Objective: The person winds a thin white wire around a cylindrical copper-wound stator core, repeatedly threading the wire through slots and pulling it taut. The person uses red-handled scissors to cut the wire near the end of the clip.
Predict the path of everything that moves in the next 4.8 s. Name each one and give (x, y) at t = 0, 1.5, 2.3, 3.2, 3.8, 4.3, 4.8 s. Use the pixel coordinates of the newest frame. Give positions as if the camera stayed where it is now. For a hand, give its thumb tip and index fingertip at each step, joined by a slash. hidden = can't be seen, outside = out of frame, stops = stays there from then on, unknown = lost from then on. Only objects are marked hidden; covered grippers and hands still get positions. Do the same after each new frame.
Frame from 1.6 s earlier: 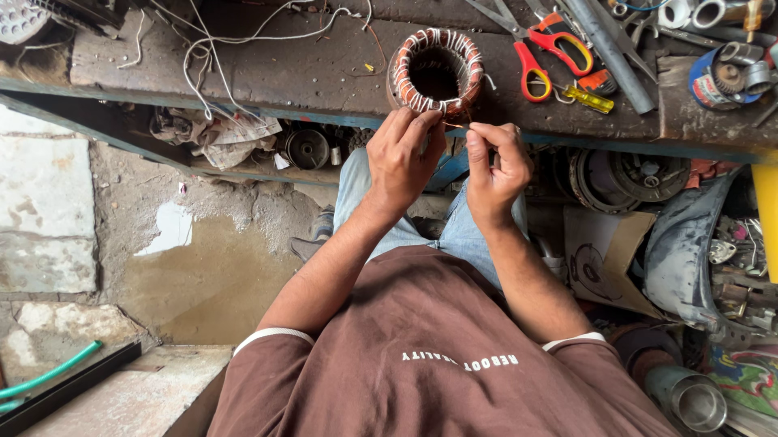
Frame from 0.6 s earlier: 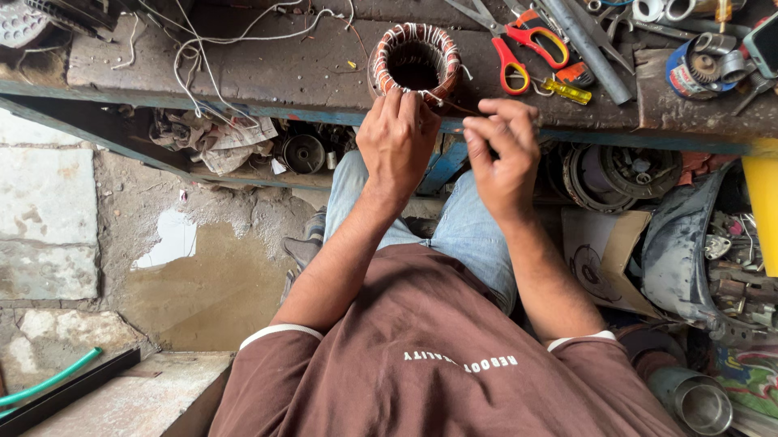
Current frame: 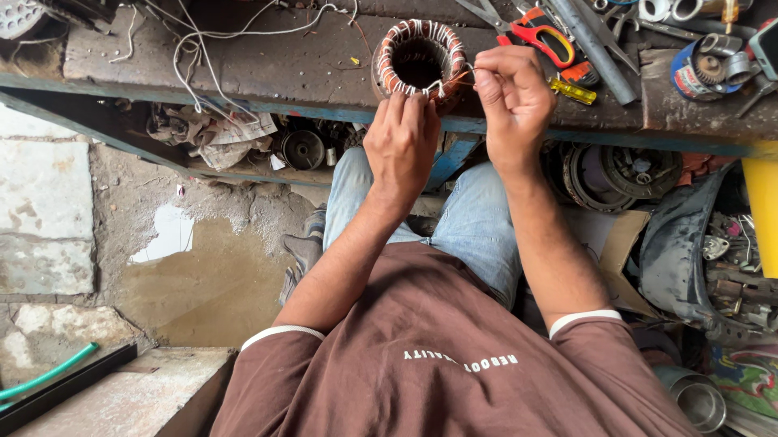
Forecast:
thin white wire with copper tip: (452, 80) (430, 118) (425, 105) (425, 103) (425, 100) (401, 112) (379, 108)
left hand: (430, 102)/(423, 103) (423, 114)/(416, 109) (420, 109)/(416, 107) (417, 113)/(416, 105) (417, 114)/(413, 108) (387, 116)/(381, 116) (364, 115)/(356, 117)
right hand: (480, 73)/(480, 66) (449, 120)/(449, 114) (461, 113)/(459, 106) (443, 111)/(445, 106) (439, 110)/(442, 104) (446, 87)/(454, 76) (421, 78)/(430, 76)

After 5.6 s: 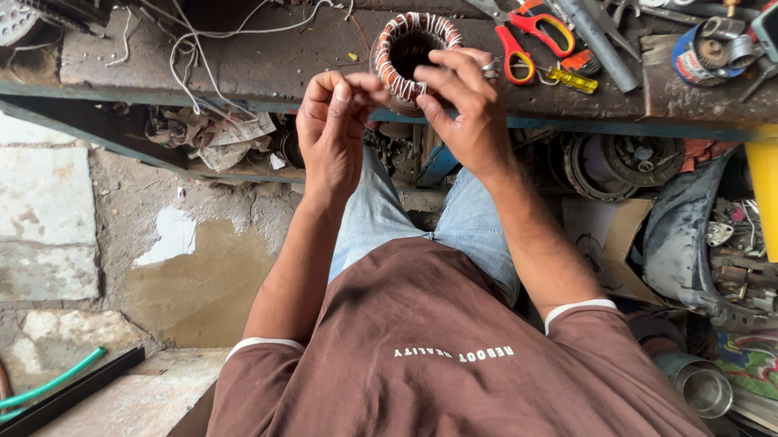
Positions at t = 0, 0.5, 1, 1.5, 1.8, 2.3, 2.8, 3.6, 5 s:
thin white wire with copper tip: (391, 95) (386, 112) (400, 110) (404, 110) (430, 114) (424, 135) (415, 106) (421, 110) (417, 97)
left hand: (340, 88)/(348, 87) (334, 102)/(337, 105) (400, 135)/(385, 125) (397, 124)/(377, 147) (443, 145)/(430, 163) (429, 158)/(412, 179) (417, 124)/(395, 86) (328, 348)/(336, 324) (420, 116)/(407, 104)
right hand: (423, 99)/(423, 72) (429, 97)/(434, 74) (419, 99)/(432, 77) (416, 107)/(432, 84) (420, 105)/(431, 83) (418, 107)/(432, 83) (420, 110)/(434, 83) (490, 94)/(497, 83) (515, 76)/(529, 54)

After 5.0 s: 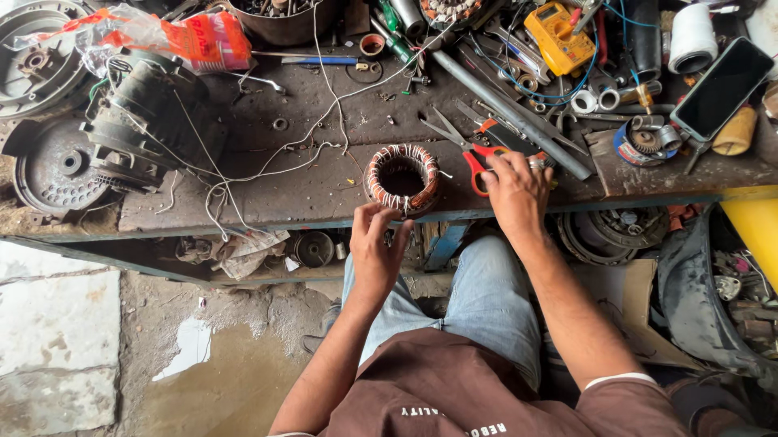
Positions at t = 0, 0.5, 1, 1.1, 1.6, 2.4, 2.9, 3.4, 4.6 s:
red-handled scissors: (472, 151) (510, 172) (474, 246) (470, 253) (456, 270) (439, 259) (437, 240) (439, 246) (468, 302)
thin white wire with copper tip: (404, 209) (403, 209) (402, 216) (403, 216) (404, 214) (400, 221) (404, 221) (385, 228) (417, 201)
left hand: (409, 223)/(397, 215) (397, 218)/(394, 215) (397, 229)/(399, 225) (397, 231)/(400, 229) (393, 224)/(399, 225) (394, 233)/(394, 235) (397, 238)/(397, 234) (379, 239)/(381, 240) (418, 212)/(406, 196)
right hand: (482, 177)/(489, 160) (519, 194)/(520, 172) (468, 278)/(472, 251) (464, 285)/(469, 257) (458, 300)/(465, 275) (448, 288)/(442, 266) (443, 267)/(439, 242) (445, 267)/(446, 254) (464, 316)/(467, 308)

